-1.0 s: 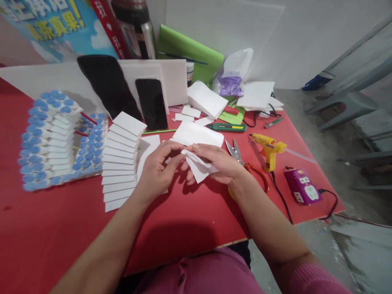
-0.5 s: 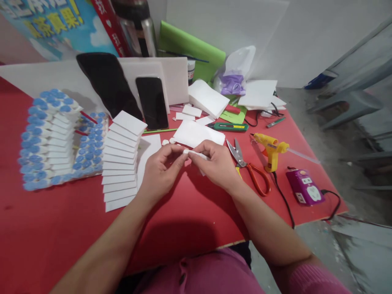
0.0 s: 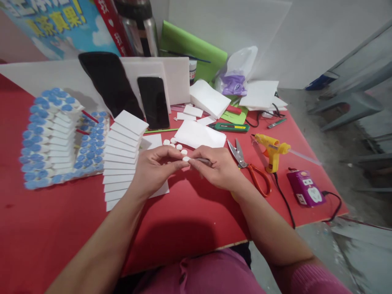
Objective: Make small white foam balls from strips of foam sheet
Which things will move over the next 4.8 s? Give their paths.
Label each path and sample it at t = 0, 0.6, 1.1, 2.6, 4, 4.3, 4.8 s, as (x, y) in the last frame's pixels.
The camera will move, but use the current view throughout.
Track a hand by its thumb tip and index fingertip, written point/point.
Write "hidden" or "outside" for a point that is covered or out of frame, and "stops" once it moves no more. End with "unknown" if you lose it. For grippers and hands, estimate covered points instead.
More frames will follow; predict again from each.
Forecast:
left hand: (190, 163)/(184, 161) (187, 156)/(191, 155) (189, 159)/(194, 155) (191, 163)/(191, 154) (192, 158)/(185, 153) (193, 164)/(182, 159) (193, 163)/(188, 158)
right hand: (191, 160)/(190, 168) (191, 156)/(191, 160) (193, 161)/(193, 162) (192, 160)/(190, 166) (188, 156)/(187, 157) (189, 159)/(185, 162) (187, 159)/(186, 165)

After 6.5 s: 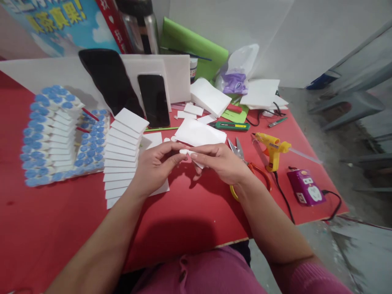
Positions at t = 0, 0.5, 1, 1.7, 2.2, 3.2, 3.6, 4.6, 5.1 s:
left hand: (187, 154)/(188, 150) (190, 158)/(185, 154) (190, 159)/(190, 154) (187, 156)/(191, 151) (187, 154)/(187, 149) (192, 157)/(193, 151) (194, 156)/(193, 157) (185, 152)/(191, 149) (189, 153)/(188, 150)
right hand: (190, 156)/(182, 155) (191, 156)/(187, 159) (190, 157)/(186, 161) (192, 147)/(192, 166) (188, 155)/(184, 157) (192, 153)/(188, 158) (193, 154)/(194, 161) (190, 151)/(186, 155) (193, 152)/(191, 157)

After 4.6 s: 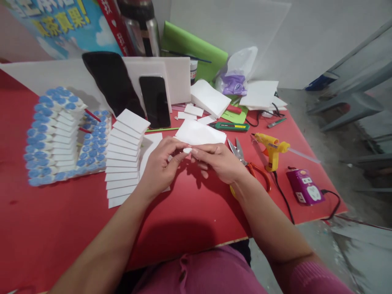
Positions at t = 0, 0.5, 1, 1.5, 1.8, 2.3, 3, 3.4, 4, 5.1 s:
left hand: (186, 152)/(191, 149) (189, 152)/(189, 150) (190, 152)/(187, 150) (190, 153)/(190, 147) (192, 155)/(188, 149) (190, 149)/(186, 154) (192, 154)/(190, 155) (193, 155)/(189, 155) (196, 158)/(189, 150) (189, 153)/(188, 149)
right hand: (190, 150)/(186, 155) (193, 151)/(192, 157) (192, 151)/(190, 155) (190, 153)/(186, 155) (192, 154)/(185, 156) (189, 156)/(190, 155) (194, 157)/(189, 156) (195, 156)/(193, 155) (191, 153)/(196, 155) (198, 150)/(198, 158)

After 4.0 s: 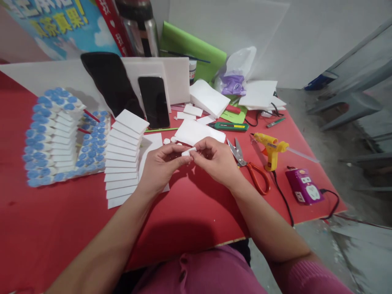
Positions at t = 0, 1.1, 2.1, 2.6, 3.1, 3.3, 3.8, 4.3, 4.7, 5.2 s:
white foam strip: (188, 153) (186, 150) (185, 151) (183, 150) (178, 141) (170, 143) (170, 146) (176, 149) stops
yellow hot glue gun: (272, 147) (272, 147) (272, 147) (272, 147) (279, 154) (261, 146) (230, 148) (217, 157) stops
left hand: (195, 158)/(188, 151) (189, 153)/(187, 150) (187, 156)/(186, 150) (185, 156)/(183, 150) (180, 147)/(177, 147) (173, 147)/(173, 148) (173, 149)/(173, 151) (178, 152)/(176, 151) (181, 153)/(176, 150) (182, 153)/(178, 150)

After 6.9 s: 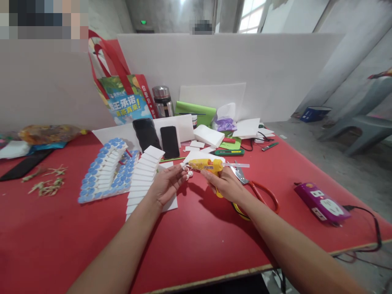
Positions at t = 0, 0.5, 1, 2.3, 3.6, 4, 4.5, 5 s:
white foam strip: (184, 165) (184, 165) (183, 165) (191, 169) (194, 172) stops
yellow hot glue gun: (209, 167) (213, 163) (210, 167) (263, 163) (259, 161) stops
left hand: (184, 166)/(183, 167) (182, 167)/(184, 167) (181, 166)/(183, 167) (194, 171)/(192, 168) (198, 174)/(197, 174) stops
right hand: (201, 169)/(198, 177) (205, 165)/(214, 183) (201, 170)/(197, 175) (257, 168)/(270, 177) (199, 171)/(199, 172) stops

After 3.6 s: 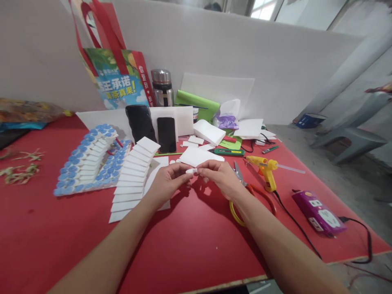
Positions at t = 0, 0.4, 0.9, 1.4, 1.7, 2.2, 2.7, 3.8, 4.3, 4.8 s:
white foam strip: (191, 171) (192, 172) (191, 171) (190, 171) (190, 171) (189, 171) (188, 171) (185, 165) (188, 167) (189, 169)
left hand: (196, 174)/(194, 173) (196, 174)/(194, 173) (196, 173)/(194, 173) (196, 173)/(192, 172) (195, 172)/(190, 172) (195, 173)/(188, 171) (194, 173)/(189, 171) (190, 168)/(184, 164) (192, 167)/(188, 165) (191, 168)/(188, 167)
right hand: (197, 171)/(197, 172) (196, 173)/(197, 172) (198, 173)/(197, 174) (196, 173)/(195, 174) (199, 175)/(193, 173) (198, 177)/(192, 173) (202, 173)/(193, 168) (200, 173)/(189, 164) (199, 174)/(189, 164) (196, 177)/(188, 174)

